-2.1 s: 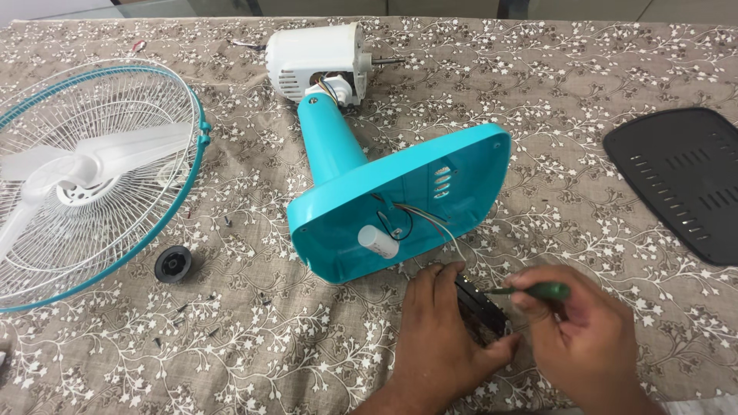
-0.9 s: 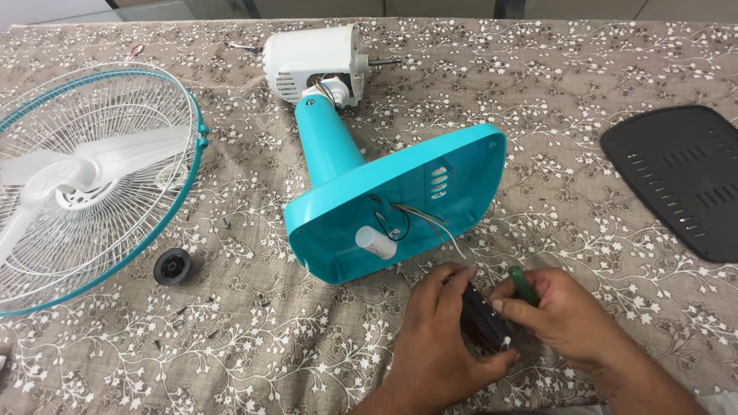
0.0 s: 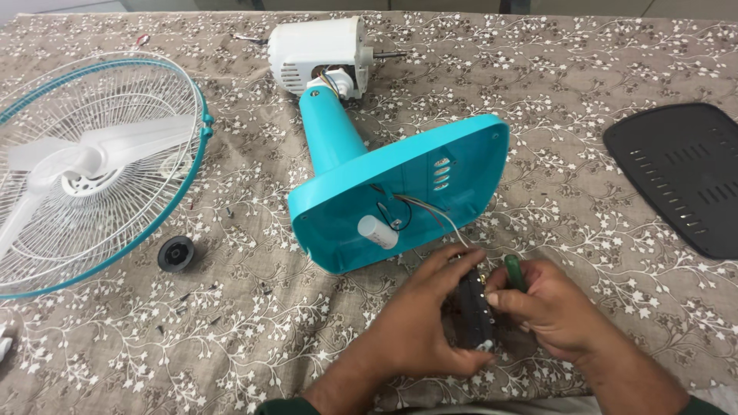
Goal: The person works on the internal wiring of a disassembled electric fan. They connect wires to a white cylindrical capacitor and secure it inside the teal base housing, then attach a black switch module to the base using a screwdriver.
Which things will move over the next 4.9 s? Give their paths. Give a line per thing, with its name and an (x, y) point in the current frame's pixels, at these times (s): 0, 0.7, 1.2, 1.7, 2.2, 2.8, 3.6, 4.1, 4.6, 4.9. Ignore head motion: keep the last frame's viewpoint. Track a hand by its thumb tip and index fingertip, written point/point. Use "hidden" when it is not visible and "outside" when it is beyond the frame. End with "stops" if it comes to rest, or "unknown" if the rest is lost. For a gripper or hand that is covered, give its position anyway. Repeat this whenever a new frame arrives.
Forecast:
black switch module with white buttons: (474, 309) (449, 300) stops
green-handled screwdriver: (515, 277) (493, 279) (492, 277) (491, 278) (494, 278) (491, 279) (492, 279) (492, 278) (487, 280) (487, 283)
left hand: (481, 366)/(477, 252) (441, 351)/(450, 250) (441, 347)/(447, 249) (442, 352)/(452, 253) stops
right hand: (493, 299)/(491, 296) (472, 301)/(471, 296) (472, 301)/(471, 296) (469, 302)/(473, 298) (472, 305)/(471, 300) stops

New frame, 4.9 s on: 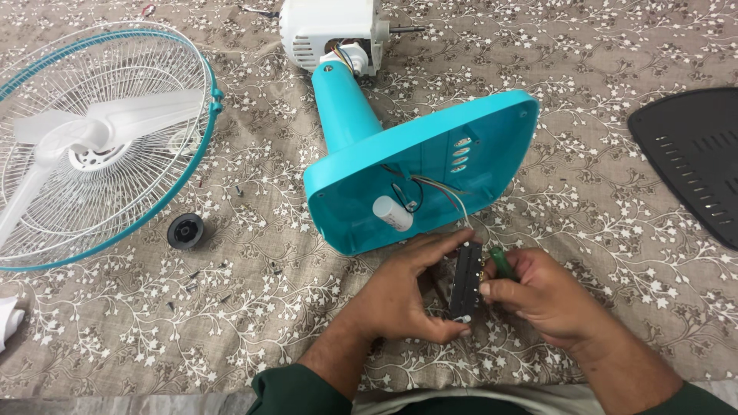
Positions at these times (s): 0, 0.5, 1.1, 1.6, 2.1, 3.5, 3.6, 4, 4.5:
green-handled screwdriver: (503, 266) (512, 262) (509, 261) (509, 261) (513, 263) (504, 278) (503, 279) (515, 281) (513, 281)
right hand: (486, 291)/(485, 284) (486, 287)/(485, 283) (484, 285)/(486, 283) (484, 287)/(485, 283) (489, 288)/(488, 283) (481, 297)/(478, 297) (480, 298)/(475, 296) (481, 303)/(479, 301) (481, 303)/(481, 300)

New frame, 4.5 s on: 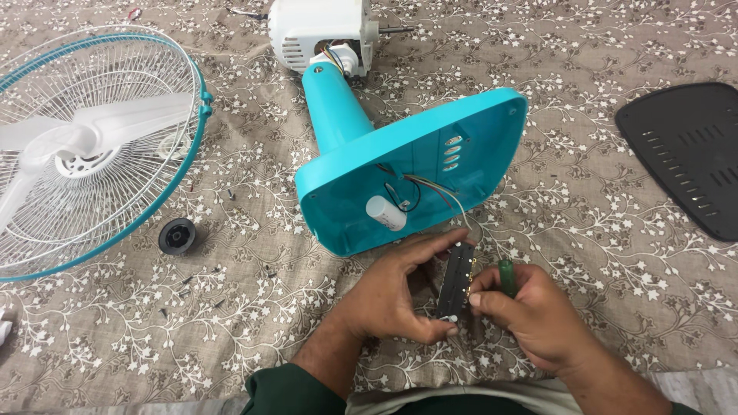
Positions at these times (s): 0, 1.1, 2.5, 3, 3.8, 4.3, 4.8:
right hand: (476, 301)/(476, 298) (476, 301)/(478, 298) (477, 299)/(479, 297) (479, 298)/(481, 297) (487, 289)/(485, 284) stops

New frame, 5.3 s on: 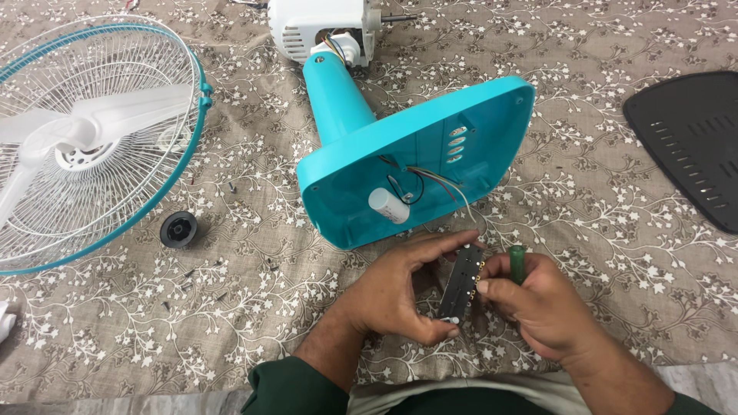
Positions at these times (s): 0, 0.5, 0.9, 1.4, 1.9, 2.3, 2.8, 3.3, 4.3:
green-handled screwdriver: (517, 265) (523, 260) (527, 254) (521, 257) (526, 260) (525, 260) (522, 266) (521, 268) (512, 277)
right hand: (486, 287)/(484, 285) (495, 278)/(489, 273) (496, 272)/(491, 269) (493, 277)/(492, 273) (494, 277)/(491, 274) (495, 278)/(492, 273) (493, 287)/(492, 284) (489, 291)/(489, 285) (480, 302)/(480, 300)

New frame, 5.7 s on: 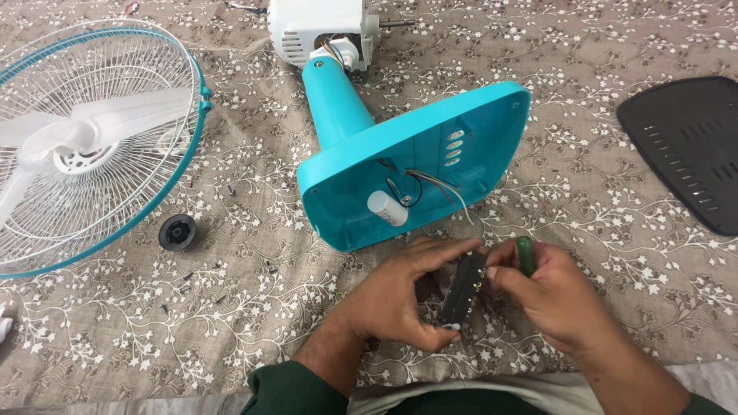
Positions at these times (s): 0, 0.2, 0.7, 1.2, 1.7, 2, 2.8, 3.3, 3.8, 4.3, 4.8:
black switch module with white buttons: (464, 290) (463, 286) (510, 231) (519, 226) (522, 192) (483, 171) (466, 160) (462, 159) (463, 159) (463, 162) (467, 155)
green-handled screwdriver: (526, 257) (550, 256) (593, 242) (565, 249) (569, 216) (527, 190) (504, 179) (497, 169) (500, 172) (498, 176) (490, 178)
left hand: (449, 344)/(477, 237) (452, 333)/(481, 241) (470, 270)/(458, 212) (497, 263)/(489, 239) (433, 223)/(448, 164) (428, 230)/(446, 185) (425, 230)/(429, 204) (425, 234)/(424, 204) (418, 233)/(422, 205) (415, 240)/(428, 200) (472, 191)/(461, 145)
right hand: (493, 271)/(492, 263) (510, 265)/(508, 237) (539, 252)/(549, 222) (515, 257)/(525, 233) (516, 219)/(528, 208) (485, 197)/(499, 177) (467, 187)/(483, 166) (461, 175)/(479, 156) (462, 178)/(480, 159) (463, 184)/(481, 168) (472, 180)/(482, 154)

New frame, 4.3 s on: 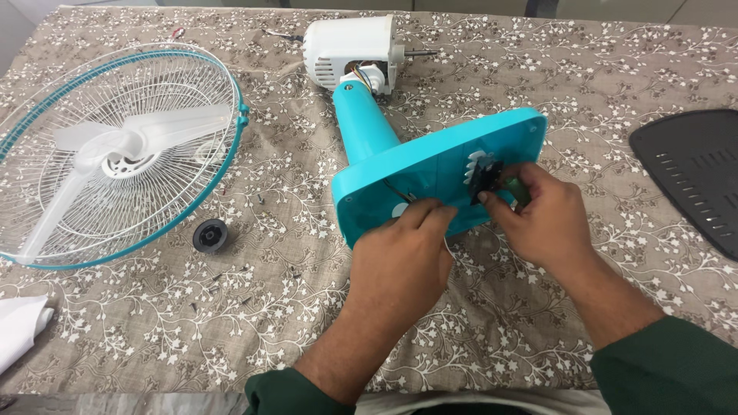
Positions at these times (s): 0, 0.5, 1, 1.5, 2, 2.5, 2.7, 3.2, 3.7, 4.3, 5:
black switch module with white buttons: (483, 176) (490, 170) (497, 171) (494, 169) (491, 168) (487, 169) (488, 176) (531, 191) (511, 198) (494, 169) (479, 166)
green-handled screwdriver: (518, 190) (509, 192) (514, 187) (516, 189) (517, 187) (506, 176) (504, 183) (532, 239) (564, 227) (535, 189) (524, 178)
left hand: (437, 248)/(451, 210) (496, 203)/(486, 160) (492, 166)/(491, 153) (506, 177)/(519, 148) (490, 163)/(487, 103) (468, 152)/(485, 96) (468, 151)/(486, 94) (522, 212)/(524, 175) (508, 227)/(495, 198) (485, 208)/(493, 176) (444, 161)/(432, 105)
right hand: (483, 197)/(501, 182) (492, 194)/(503, 169) (491, 193)/(503, 171) (491, 194)/(504, 178) (484, 197)/(501, 174) (473, 185)/(501, 164) (469, 187)/(498, 170) (522, 214)/(522, 208) (532, 211)/(553, 179) (491, 192)/(498, 174) (481, 183)/(496, 171)

